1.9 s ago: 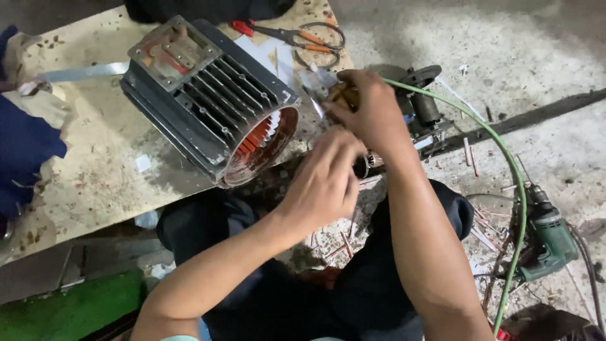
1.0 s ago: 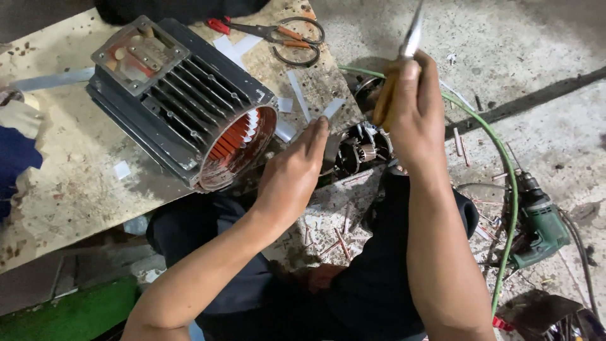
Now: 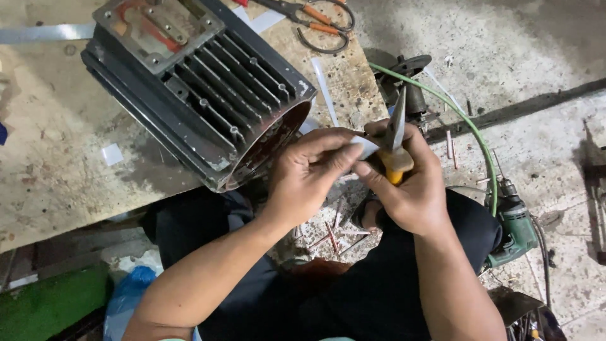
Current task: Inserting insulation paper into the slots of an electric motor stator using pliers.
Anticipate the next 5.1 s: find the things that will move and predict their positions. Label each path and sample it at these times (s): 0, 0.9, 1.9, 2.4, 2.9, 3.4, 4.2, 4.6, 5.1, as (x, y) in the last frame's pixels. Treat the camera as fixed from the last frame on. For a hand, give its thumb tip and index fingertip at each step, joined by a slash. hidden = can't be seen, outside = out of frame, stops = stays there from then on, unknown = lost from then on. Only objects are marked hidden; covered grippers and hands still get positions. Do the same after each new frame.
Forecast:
yellow-handled long-nose pliers: (395, 156) (408, 166) (372, 183) (400, 163) (371, 186) (372, 178) (399, 165) (404, 166) (396, 181)
white insulation paper strip: (358, 148) (344, 165) (340, 164) (343, 159) (331, 159) (333, 159) (345, 175) (339, 172) (336, 173)
left hand: (359, 153)/(364, 151) (346, 169)/(350, 161) (343, 152)/(350, 153) (348, 159)/(354, 153) (339, 165)/(340, 158) (342, 158)/(346, 146) (355, 179)/(356, 159) (345, 170)/(354, 163) (338, 171)/(348, 168)
right hand: (360, 162)/(377, 123) (360, 160)/(375, 177) (354, 160)/(363, 164) (363, 166)/(367, 169) (353, 196)/(353, 173) (346, 183)/(355, 162) (362, 166)/(370, 168) (362, 166)/(368, 177) (356, 174)/(363, 176)

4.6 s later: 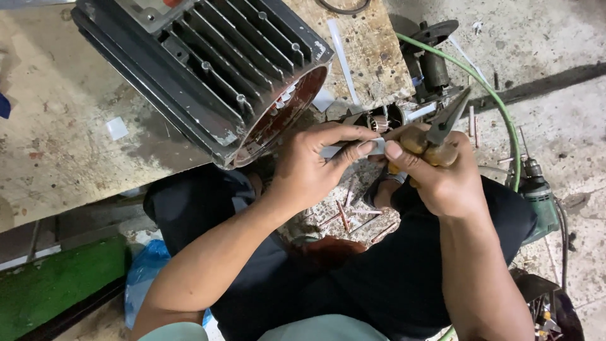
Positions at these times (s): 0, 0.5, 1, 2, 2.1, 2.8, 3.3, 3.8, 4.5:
yellow-handled long-nose pliers: (433, 142) (422, 160) (408, 156) (400, 162) (394, 166) (381, 153) (422, 85) (366, 46) (366, 46)
white insulation paper strip: (358, 149) (355, 150) (359, 145) (342, 145) (339, 146) (336, 138) (342, 126) (329, 137) (376, 115)
left hand: (365, 147)/(376, 139) (358, 148)/(368, 145) (372, 140)/(375, 132) (362, 140)/(365, 127) (361, 141)/(362, 130) (360, 136)/(361, 125) (344, 117)/(352, 102) (336, 108)/(348, 97) (375, 121)/(374, 100)
right hand: (384, 142)/(390, 155) (377, 151)/(385, 153) (380, 140)/(384, 148) (383, 174)/(373, 147) (381, 181)/(371, 153) (356, 154)/(369, 136) (404, 130)/(429, 81) (350, 128)/(348, 112) (385, 107)/(390, 98)

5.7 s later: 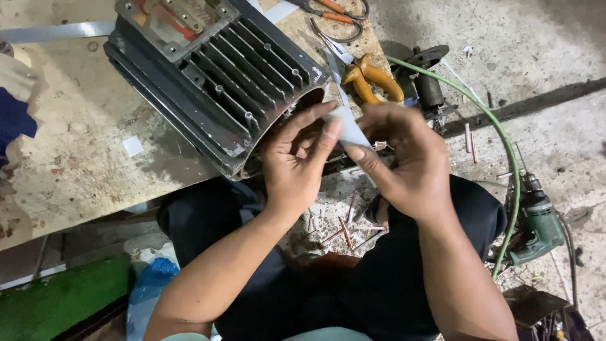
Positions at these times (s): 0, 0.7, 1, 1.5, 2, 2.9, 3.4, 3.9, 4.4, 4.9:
white insulation paper strip: (354, 140) (366, 144) (361, 176) (359, 169) (363, 154) (282, 146) (281, 148) (281, 149) (280, 150) hidden
left hand: (335, 132)/(331, 112) (361, 156)/(362, 136) (360, 155)/(358, 133) (351, 154)/(351, 137) (346, 147)/(341, 124) unknown
right hand: (353, 149)/(369, 116) (368, 145)/(375, 135) (369, 142)/(374, 128) (367, 140)/(368, 116) (344, 156)/(344, 141) (289, 149)/(291, 146) (276, 143)/(277, 136) (278, 147)/(278, 132) (282, 163)/(287, 156) (269, 152)/(277, 141)

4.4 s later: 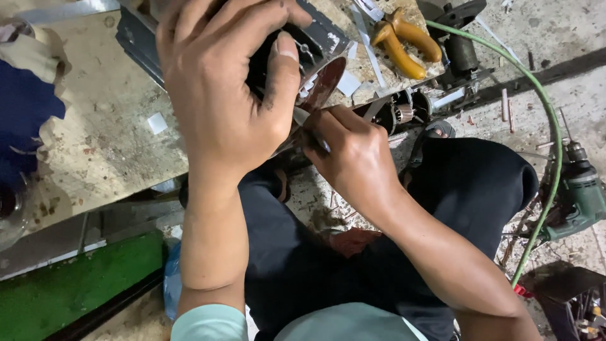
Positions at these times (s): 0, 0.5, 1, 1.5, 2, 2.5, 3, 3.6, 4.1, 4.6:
finned motor stator housing: (231, 55) (245, 53) (253, 59) (260, 57) (264, 56) (259, 57) (231, 53) (233, 55) (236, 51) (239, 47)
left hand: (286, 38)/(304, 27) (311, 41)/(317, 29) (306, 43)/(317, 25) (310, 44)/(318, 28) (312, 43)/(312, 29) (236, 33)/(239, 29) outside outside outside (244, 125)/(230, 95)
right hand: (307, 135)/(313, 127) (293, 124)/(302, 111) (294, 139)/(304, 111) (295, 121)/(304, 109) (296, 108)/(305, 95) (299, 109)/(315, 92) (303, 115)/(319, 98) (300, 111)/(320, 97) (299, 110)/(318, 92) (332, 119)/(343, 63)

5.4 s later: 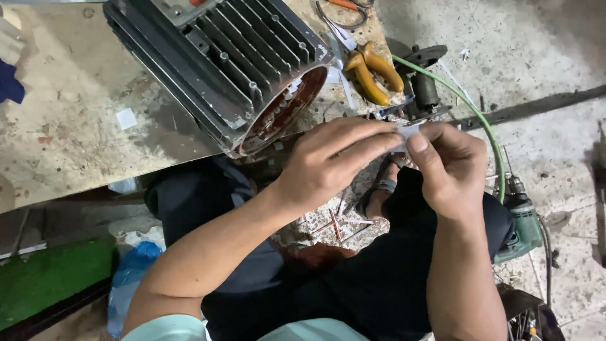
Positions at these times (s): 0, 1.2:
white insulation paper strip: (405, 137) (378, 137)
left hand: (381, 143)/(397, 133) (364, 155)/(369, 129)
right hand: (412, 138)/(411, 146) (407, 123)/(416, 125)

